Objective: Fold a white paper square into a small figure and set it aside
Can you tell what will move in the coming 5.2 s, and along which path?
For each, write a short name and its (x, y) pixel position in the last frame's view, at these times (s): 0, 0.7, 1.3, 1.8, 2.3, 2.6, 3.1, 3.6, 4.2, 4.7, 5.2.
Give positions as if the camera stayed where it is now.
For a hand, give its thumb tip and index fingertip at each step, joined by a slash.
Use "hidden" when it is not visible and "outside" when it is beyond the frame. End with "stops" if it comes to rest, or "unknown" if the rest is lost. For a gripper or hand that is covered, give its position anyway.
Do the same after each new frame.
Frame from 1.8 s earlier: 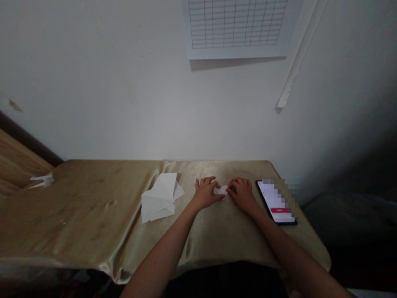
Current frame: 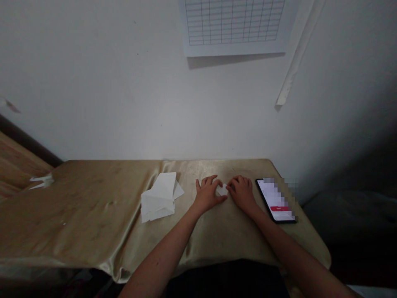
right hand: (228, 186)/(229, 186) (230, 186)/(230, 186) (230, 186)/(230, 187) (231, 186)/(230, 186) (230, 187)/(230, 187) (229, 189)/(229, 187) (227, 194)/(229, 187) (226, 197)/(229, 187) (227, 194)/(229, 187) (229, 188)/(229, 187) (231, 186)/(231, 186)

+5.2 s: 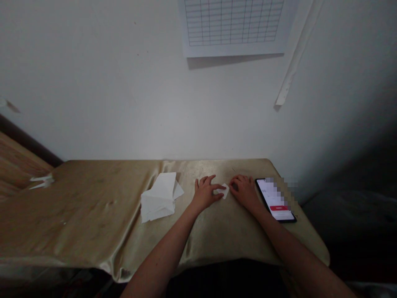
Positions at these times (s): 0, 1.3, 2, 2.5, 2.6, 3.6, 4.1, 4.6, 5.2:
right hand: (231, 186)/(230, 186) (226, 196)/(229, 187) (226, 197)/(229, 185) (230, 194)/(225, 188) (230, 194)/(225, 188) (227, 191)/(229, 192) stops

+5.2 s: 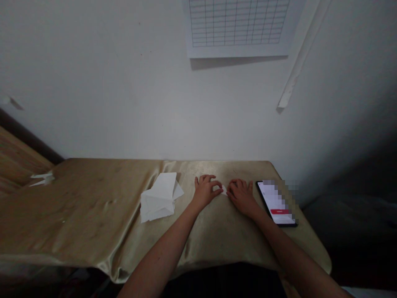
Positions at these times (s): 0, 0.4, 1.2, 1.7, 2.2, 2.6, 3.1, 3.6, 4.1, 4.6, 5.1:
left hand: (222, 191)/(222, 187) (222, 191)/(221, 187) (223, 193)/(222, 187) (223, 193)/(222, 187) (217, 190)/(221, 187) (219, 191)/(219, 187) (223, 194)/(219, 187) (220, 193)/(219, 187) (220, 190)/(224, 187) (220, 191)/(222, 189) (226, 198)/(222, 191)

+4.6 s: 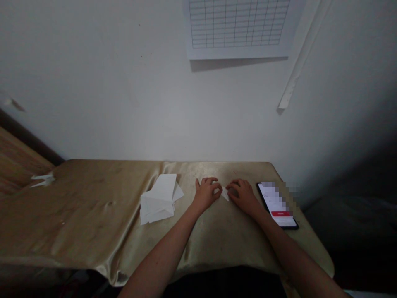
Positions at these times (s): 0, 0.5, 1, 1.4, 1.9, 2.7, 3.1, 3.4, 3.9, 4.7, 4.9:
left hand: (220, 192)/(222, 191) (226, 200)/(222, 192) (225, 202)/(221, 190) (219, 192)/(221, 188) (220, 195)/(220, 192) (226, 204)/(222, 193) (219, 191)/(221, 189) (218, 191)/(220, 189) (220, 193)/(220, 191) stops
right hand: (230, 193)/(227, 188) (230, 190)/(227, 188) (230, 191)/(227, 189) (230, 191)/(226, 188) (230, 191)/(227, 189) (230, 191)/(227, 189) (230, 190)/(228, 189) (229, 190)/(228, 189) (229, 192)/(227, 189) (229, 202)/(227, 190) (228, 202)/(227, 190)

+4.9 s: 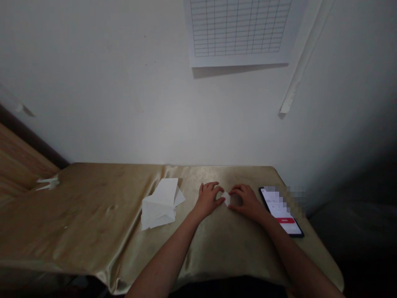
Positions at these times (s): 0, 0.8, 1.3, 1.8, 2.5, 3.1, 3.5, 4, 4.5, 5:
right hand: (230, 207)/(229, 195) (231, 198)/(230, 194) (231, 196)/(229, 194) (232, 196)/(229, 195) (232, 197)/(229, 199) (232, 198)/(226, 199) (232, 200)/(228, 198) (231, 200)/(230, 198) stops

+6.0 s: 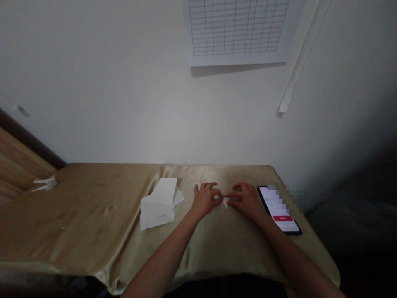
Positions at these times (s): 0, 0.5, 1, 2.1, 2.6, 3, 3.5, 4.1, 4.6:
right hand: (230, 202)/(227, 197) (229, 201)/(229, 197) (229, 202)/(229, 197) (231, 195)/(230, 195) (230, 193)/(232, 195) (230, 199)/(227, 195) (230, 200)/(227, 195) (230, 200)/(227, 195) (229, 196)/(229, 196)

